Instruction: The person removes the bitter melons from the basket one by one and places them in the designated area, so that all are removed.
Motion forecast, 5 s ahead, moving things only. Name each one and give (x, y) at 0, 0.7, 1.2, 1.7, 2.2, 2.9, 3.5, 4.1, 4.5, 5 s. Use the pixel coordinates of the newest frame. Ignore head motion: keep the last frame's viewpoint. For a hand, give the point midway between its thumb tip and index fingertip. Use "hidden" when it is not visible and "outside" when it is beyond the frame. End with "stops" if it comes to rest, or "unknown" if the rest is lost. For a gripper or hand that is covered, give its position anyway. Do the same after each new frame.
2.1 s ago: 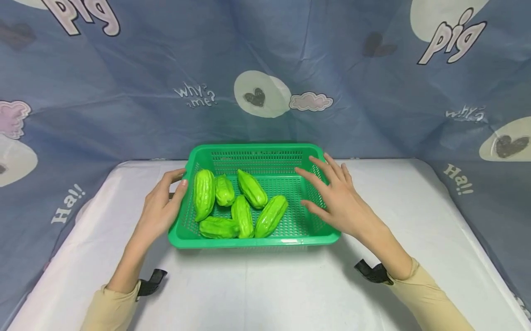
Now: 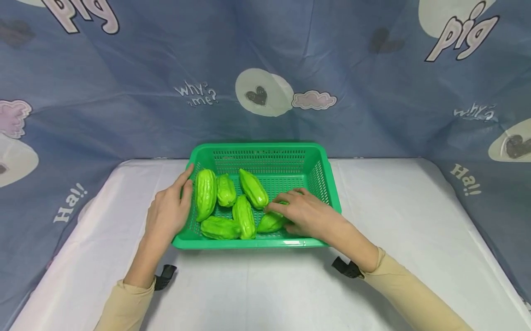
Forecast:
green bitter melon: (276, 219) (285, 198) (300, 184) (319, 169) (337, 162) (347, 162) (347, 170) (349, 175) stops
right hand: (271, 219) (279, 203) (290, 187) (311, 170) (322, 163) (333, 159) (335, 166) (337, 167) stops

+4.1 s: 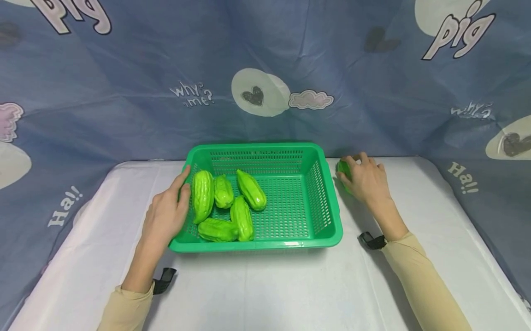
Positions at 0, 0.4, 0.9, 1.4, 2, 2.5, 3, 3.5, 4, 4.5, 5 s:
right hand: (335, 167) (335, 166) (337, 166) (336, 164) (335, 165) (324, 157) (289, 171) (260, 199) (254, 209) (257, 211) (260, 210)

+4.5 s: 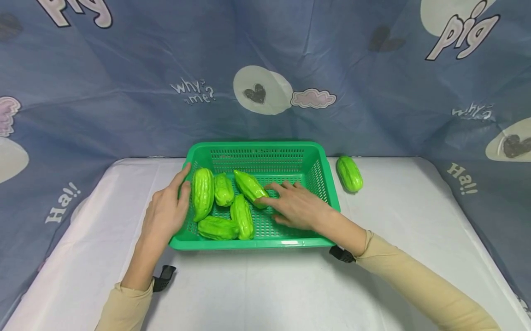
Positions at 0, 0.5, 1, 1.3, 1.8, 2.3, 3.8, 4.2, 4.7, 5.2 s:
green bitter melon: (252, 189) (259, 196) (266, 199) (266, 199) (268, 199) (269, 198) (276, 197) (277, 195) (279, 189) (287, 180)
right hand: (258, 210) (261, 208) (262, 210) (258, 207) (260, 207) (260, 205) (266, 202) (266, 200) (267, 195) (276, 185)

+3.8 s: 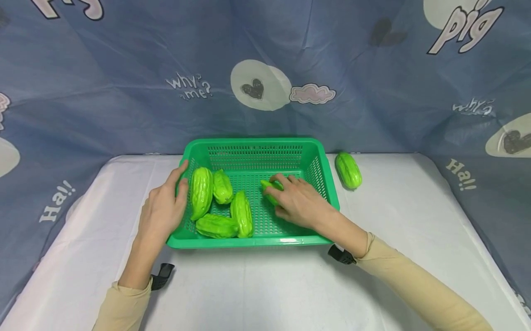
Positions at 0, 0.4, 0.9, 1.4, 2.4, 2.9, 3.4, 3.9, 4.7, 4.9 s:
green bitter melon: (275, 194) (275, 192) (277, 186) (286, 177) (315, 160) (334, 155) (360, 154) (370, 159) (366, 169) (365, 169)
right hand: (264, 199) (264, 198) (266, 192) (274, 183) (301, 162) (322, 156) (347, 155) (357, 158) stops

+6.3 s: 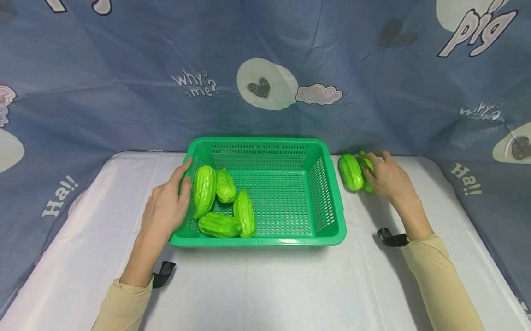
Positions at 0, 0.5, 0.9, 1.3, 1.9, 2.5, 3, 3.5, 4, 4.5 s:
green bitter melon: (244, 214) (244, 214) (244, 214) (244, 214) (244, 214) (248, 214) (257, 209) (263, 207) (268, 204) (271, 202)
right hand: (356, 161) (345, 161) (324, 166) (291, 185) (253, 207) (242, 220) (246, 224) (252, 214) (259, 209) (261, 211)

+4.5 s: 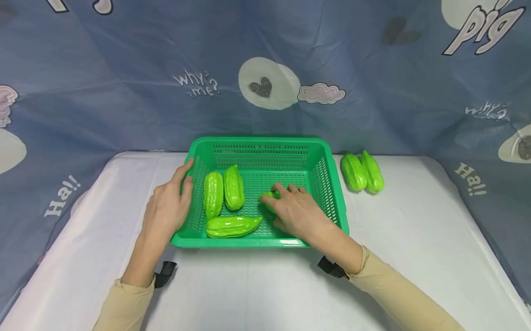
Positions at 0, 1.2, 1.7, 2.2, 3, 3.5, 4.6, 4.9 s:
green bitter melon: (273, 202) (301, 179) (318, 170) (358, 161) (390, 166) (390, 174) (388, 174) (384, 171)
right hand: (263, 211) (288, 182) (306, 171) (346, 158) (378, 161) (378, 165) (377, 164) (370, 160)

